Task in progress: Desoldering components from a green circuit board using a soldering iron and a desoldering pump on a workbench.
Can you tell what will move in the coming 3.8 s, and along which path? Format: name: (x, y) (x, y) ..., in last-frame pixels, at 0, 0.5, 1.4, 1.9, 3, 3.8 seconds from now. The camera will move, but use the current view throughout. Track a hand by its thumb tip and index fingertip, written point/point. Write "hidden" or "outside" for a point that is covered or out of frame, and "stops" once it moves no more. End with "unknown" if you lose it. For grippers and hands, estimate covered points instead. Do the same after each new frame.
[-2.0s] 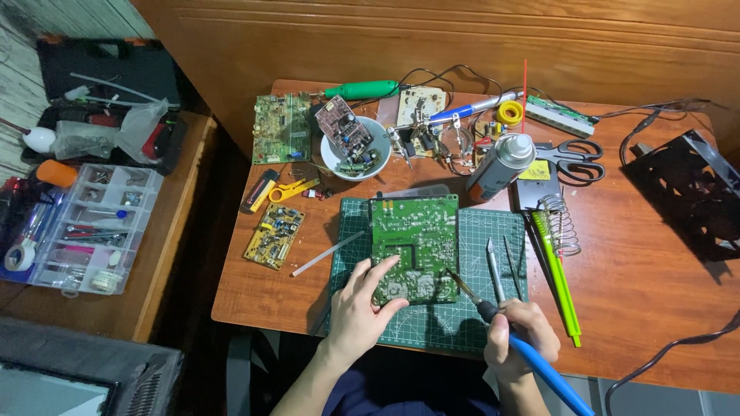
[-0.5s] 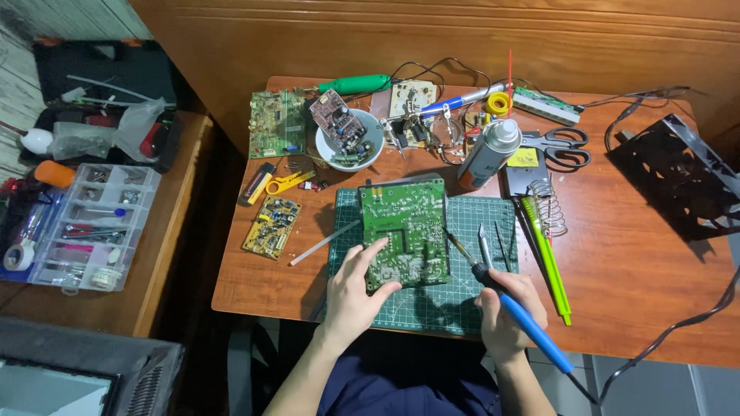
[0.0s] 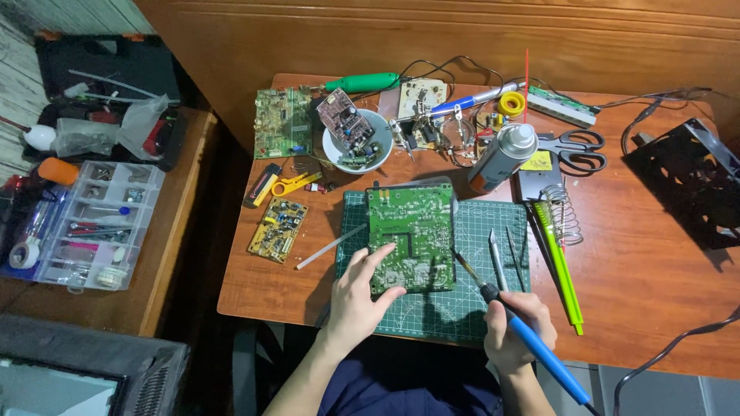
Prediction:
blue-handled soldering iron: (517, 326) (517, 338) (511, 340) stops
right hand: (498, 303)/(505, 296) (497, 312)/(501, 311) (494, 315)/(496, 314) stops

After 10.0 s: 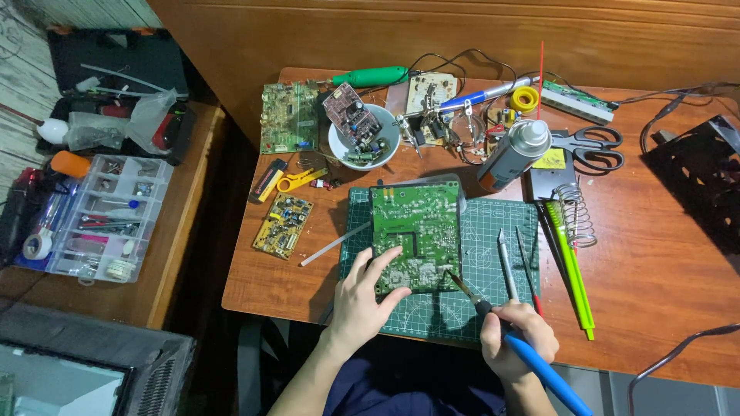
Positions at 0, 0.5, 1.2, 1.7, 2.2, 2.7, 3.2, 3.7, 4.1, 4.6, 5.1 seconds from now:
right hand: (493, 314)/(499, 312) (492, 315)/(496, 311) (501, 319)/(507, 314) (483, 319)/(486, 318) (479, 319)/(484, 318) (474, 320)/(479, 319) (475, 320)/(479, 319) (490, 324)/(492, 321) (492, 325)/(496, 325) (485, 326)/(488, 325) (484, 324)/(487, 324)

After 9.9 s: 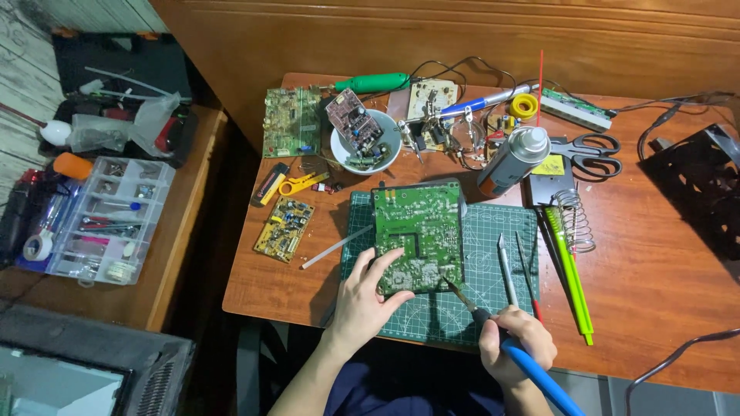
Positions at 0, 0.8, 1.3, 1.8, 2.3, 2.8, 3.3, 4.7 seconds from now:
blue-handled soldering iron: (509, 346) (499, 341) (485, 339) (475, 338) (477, 339) (475, 337) (476, 336) (489, 342)
right hand: (491, 321)/(494, 323) (487, 320)/(491, 321) (470, 320)/(471, 325) (455, 315)/(459, 322) (461, 317)/(462, 322) (457, 313)/(459, 320) (457, 312)/(461, 319) (471, 321)/(475, 325)

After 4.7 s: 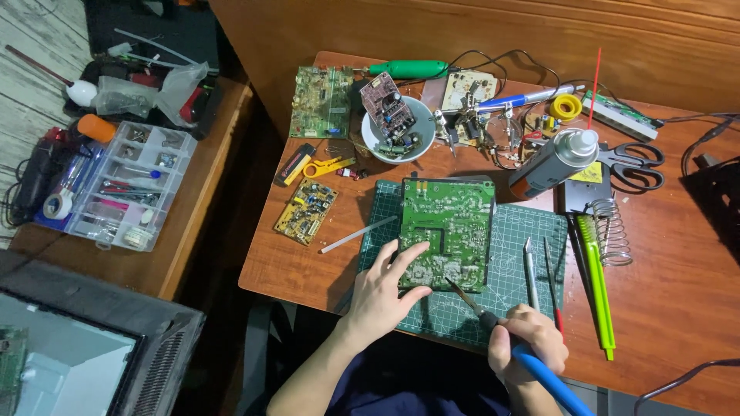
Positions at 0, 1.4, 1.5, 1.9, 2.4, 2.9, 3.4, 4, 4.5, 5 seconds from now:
blue-handled soldering iron: (517, 348) (513, 344) (512, 343) (504, 340) (499, 341) (505, 341) (511, 343) (518, 343) (526, 344) (524, 341)
left hand: (428, 289)/(423, 244) (424, 288)/(423, 247) (424, 289)/(423, 248) (422, 292)/(424, 255) (421, 293)/(426, 257) (421, 292)/(426, 260) (421, 293)/(427, 261) (425, 294)/(427, 259) (427, 293)/(427, 256) (428, 291)/(426, 252)
right hand: (500, 325)/(503, 329) (493, 318)/(496, 320) (493, 319)/(496, 320) (481, 324)/(488, 317) (478, 322)/(484, 316) (489, 327)/(493, 320) (495, 326)/(500, 318) (504, 323)/(506, 316) (514, 322)/(517, 317) (509, 317)/(514, 313)

